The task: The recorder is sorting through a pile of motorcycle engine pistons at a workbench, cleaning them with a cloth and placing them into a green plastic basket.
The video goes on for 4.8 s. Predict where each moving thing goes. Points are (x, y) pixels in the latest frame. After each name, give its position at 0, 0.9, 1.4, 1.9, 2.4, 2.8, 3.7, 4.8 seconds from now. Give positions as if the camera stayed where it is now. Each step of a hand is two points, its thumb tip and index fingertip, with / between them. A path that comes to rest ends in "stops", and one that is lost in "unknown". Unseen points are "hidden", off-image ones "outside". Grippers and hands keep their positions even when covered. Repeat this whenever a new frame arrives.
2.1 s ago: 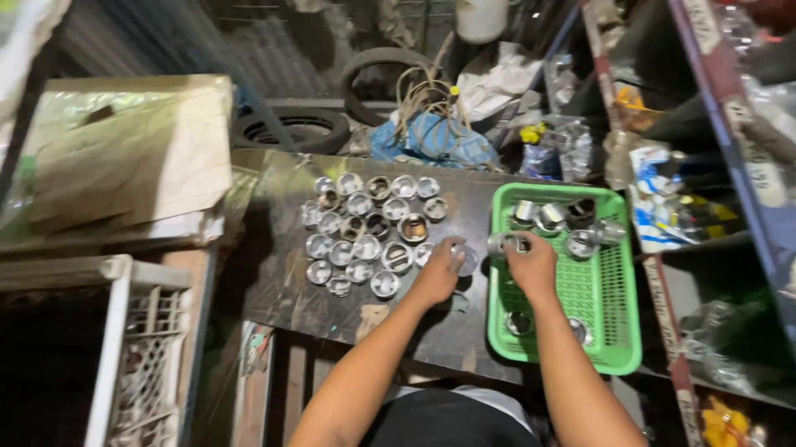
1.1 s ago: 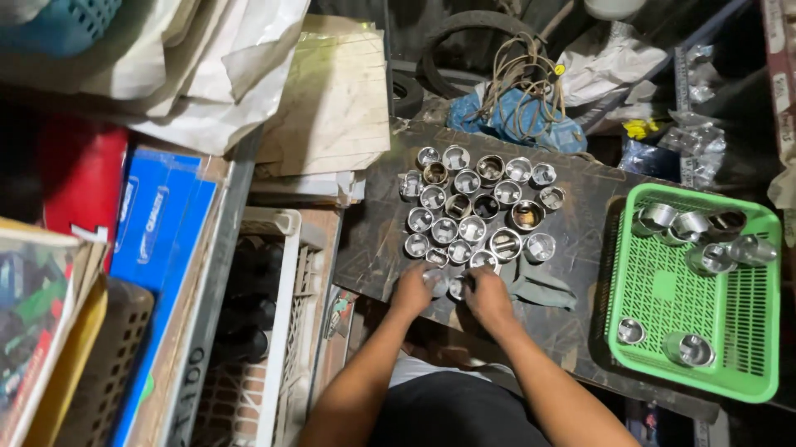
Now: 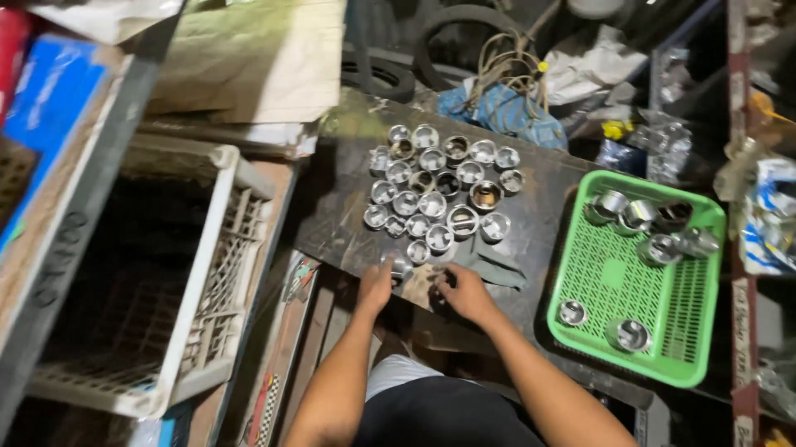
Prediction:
silver piston: (400, 269) (395, 258) (398, 251) stops
small silver piston: (571, 313) (571, 313) (575, 298) (580, 284) (584, 269) (383, 235) (375, 239) (353, 240)
silver piston: (629, 335) (629, 335) (629, 335) (623, 296) (618, 259) (413, 227) (411, 232) (376, 246)
left hand: (389, 258)/(392, 277) (384, 253)/(382, 261) (542, 280)/(544, 267) (535, 322)/(538, 304) (570, 276)/(580, 258) (392, 246)/(387, 225) (377, 246)/(373, 233) (587, 235)/(597, 218)
right hand: (438, 287)/(437, 272) (408, 272)/(408, 262) (543, 283)/(545, 271) (581, 330)/(571, 309) (590, 263)/(613, 242) (413, 243)/(412, 214) (410, 238)/(409, 227) (608, 246)/(625, 222)

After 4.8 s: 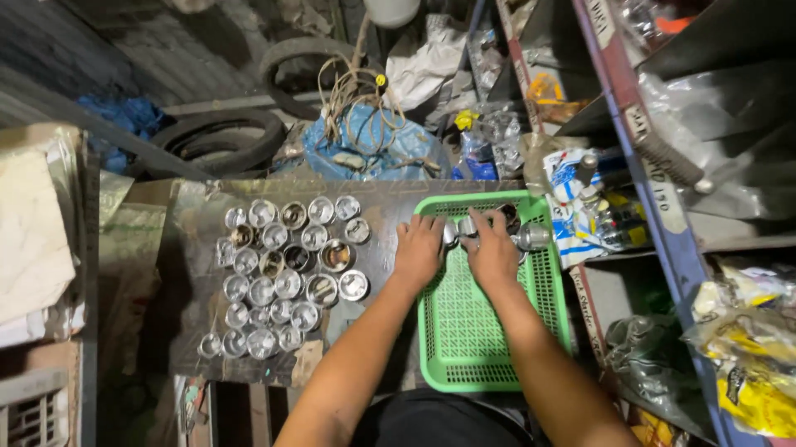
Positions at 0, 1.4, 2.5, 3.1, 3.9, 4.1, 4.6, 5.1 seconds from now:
silver piston with stained interior: (430, 227) (430, 227) (430, 227) (441, 234) (394, 279) (321, 331) (292, 359) (289, 357)
silver piston: (456, 233) (456, 233) (456, 233) (479, 244) (427, 281) (350, 321) (310, 334) (317, 337)
small silver piston: (470, 226) (375, 261) (370, 258) stops
small silver piston: (448, 232) (303, 265) hidden (314, 259) stops
left hand: (440, 243)/(443, 221) (302, 267)/(304, 263) (357, 244)/(363, 235) (432, 257)/(433, 253) (394, 302)/(402, 277) (328, 341)/(331, 315) (301, 362)/(311, 355) (297, 355)/(304, 351)
right hand: (465, 244)/(471, 214) (386, 257)/(403, 247) (387, 261)/(392, 247) (456, 278)/(468, 262) (428, 285)/(427, 279) (362, 323)/(363, 318) (329, 358)/(325, 337) (337, 347)/(333, 336)

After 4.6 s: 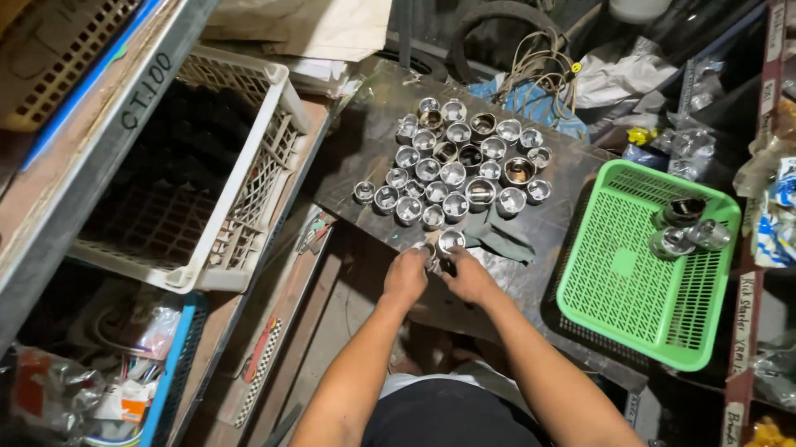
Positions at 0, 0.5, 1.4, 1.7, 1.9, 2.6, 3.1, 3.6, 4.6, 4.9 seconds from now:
dark stained piston: (684, 211) (684, 211) (684, 211) (684, 211) (684, 211) (651, 214) (496, 186) (481, 227) (479, 273) (476, 270)
silver piston with stained interior: (424, 253) (436, 245) stops
silver piston: (450, 242) (471, 239) stops
silver piston: (709, 235) (709, 235) (709, 235) (709, 235) (718, 256) (709, 228) (535, 198) (498, 258) (508, 279) (516, 286)
left hand: (418, 264)/(428, 264) (429, 253)/(437, 252) (562, 242)/(554, 237) (618, 261)/(627, 248) (617, 256)/(633, 255) (607, 239)/(635, 230) (484, 213)/(498, 205) (469, 232)/(482, 232) (463, 279)/(473, 274) (463, 281)/(473, 276)
right hand: (442, 275)/(443, 259) (466, 265)/(462, 256) (585, 258)/(582, 242) (645, 280)/(667, 258) (638, 277)/(664, 259) (641, 249)/(679, 242) (504, 224)/(525, 212) (476, 281)/(492, 256) (487, 287)/(494, 261) (484, 288)/(490, 253)

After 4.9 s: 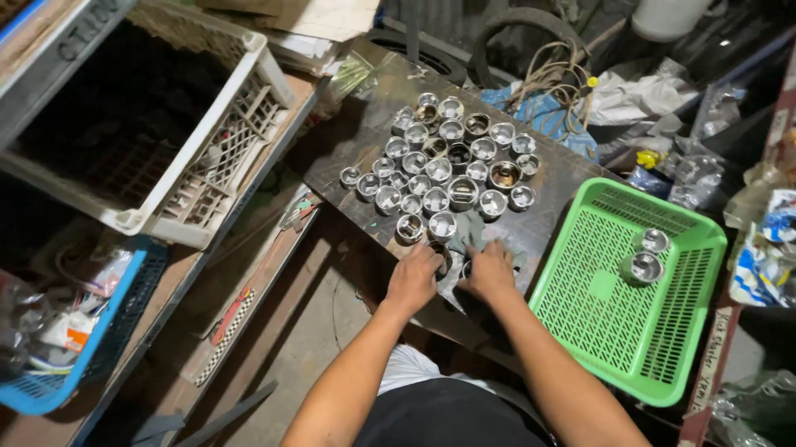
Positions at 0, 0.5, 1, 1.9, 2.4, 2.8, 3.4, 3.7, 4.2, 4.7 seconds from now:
grey-green cloth: (470, 231) (476, 237) (468, 230) hidden hidden (500, 250) stops
silver piston: (466, 268) (466, 268) (465, 253) (463, 230) hidden hidden hidden hidden hidden hidden
large silver piston: (643, 268) (643, 268) (643, 268) (643, 268) (643, 268) (643, 268) (643, 268) (645, 276) (626, 286) (602, 229)
small silver piston: (654, 241) (654, 241) (654, 241) (654, 241) (654, 241) (654, 241) (654, 241) (654, 241) (625, 258) (591, 196)
left hand: (430, 270)/(440, 266) (435, 268)/(447, 263) (441, 272)/(446, 270) (433, 272)/(438, 269) (455, 280)/(457, 281) (451, 285)/(459, 277) (516, 245)/(521, 242) (583, 258)/(613, 247) (597, 262)/(600, 265) (576, 218)/(579, 206)
right hand: (458, 283)/(469, 249) (476, 307)/(491, 275) (469, 256)/(477, 230) (466, 247)/(477, 221) (475, 254)/(471, 246) (476, 264)/(472, 256) (547, 254)/(550, 242) (605, 291)/(621, 274) (589, 297)/(600, 289) (564, 248)/(580, 238)

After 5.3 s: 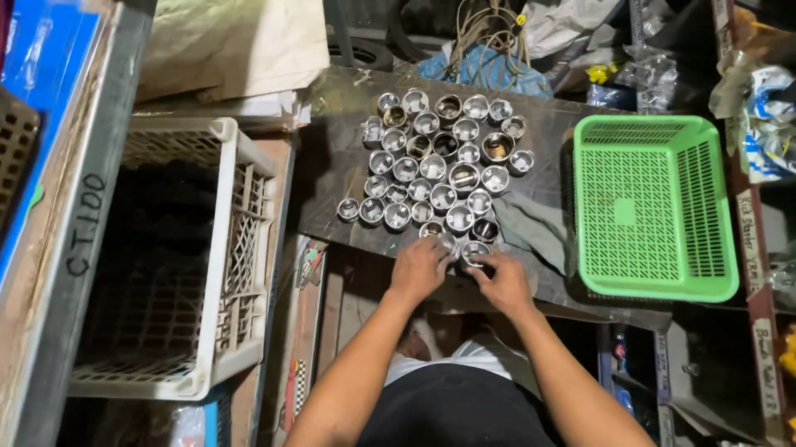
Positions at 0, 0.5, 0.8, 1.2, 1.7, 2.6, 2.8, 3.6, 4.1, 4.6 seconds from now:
grey-green cloth: (535, 228) (535, 228) (535, 228) (535, 228) (543, 195) (483, 158) (488, 133) (502, 128) (499, 110) (532, 79)
dark stained piston: (485, 230) (485, 230) (485, 230) (479, 230) (507, 219) (462, 168) (463, 163) (483, 159) (465, 151) (478, 145)
left hand: (449, 260)/(445, 255) (438, 265)/(444, 264) (459, 250)/(462, 240) (469, 238)/(458, 236) (497, 230)/(490, 225) (468, 181)/(471, 178) (462, 202)/(478, 171) (471, 205)/(475, 186) (468, 175)/(454, 186) (461, 170)/(461, 174)
right hand: (471, 273)/(472, 261) (481, 284)/(479, 261) (505, 265)/(532, 238) (505, 250)/(517, 222) (522, 220)/(522, 212) (487, 181)/(491, 189) (490, 173)/(491, 171) (520, 197)/(495, 187) (491, 205)/(481, 195) (516, 177)/(509, 159)

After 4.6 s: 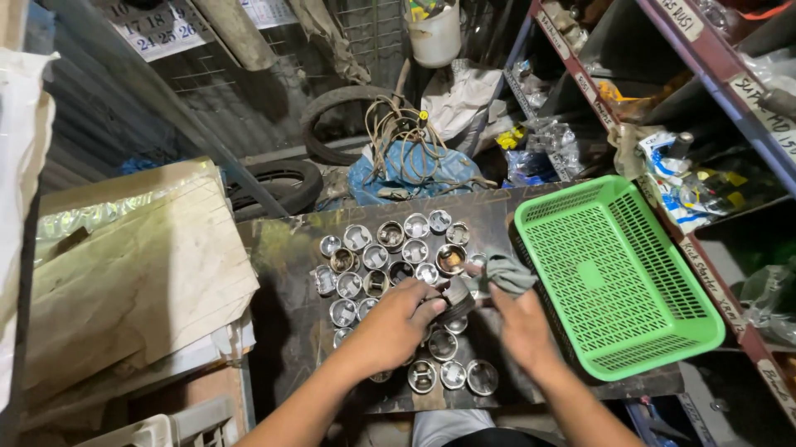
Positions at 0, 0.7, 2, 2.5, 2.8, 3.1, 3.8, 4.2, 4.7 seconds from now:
grey-green cloth: (507, 273) (455, 280) (485, 273) (473, 292) (457, 312) (452, 306) (461, 276) (458, 278) (447, 295)
dark stained piston: (453, 298) (439, 303) (457, 305) (442, 289) (439, 290) (437, 283) (430, 275) (423, 273) (427, 286)
left hand: (437, 306)/(436, 305) (437, 301)/(427, 304) (449, 318)/(437, 313) (435, 317)/(438, 312) (437, 313)/(435, 305) (435, 309)/(434, 304) (440, 293)/(430, 264) (435, 297)/(426, 253) (435, 314)/(440, 267)
right hand: (491, 289)/(478, 269) (455, 279)/(434, 269) (486, 277)/(469, 261) (461, 290)/(434, 291) (456, 284)/(434, 297) (457, 283)/(440, 285) (466, 270)/(450, 273) (471, 268)/(448, 274) (453, 283)/(448, 263)

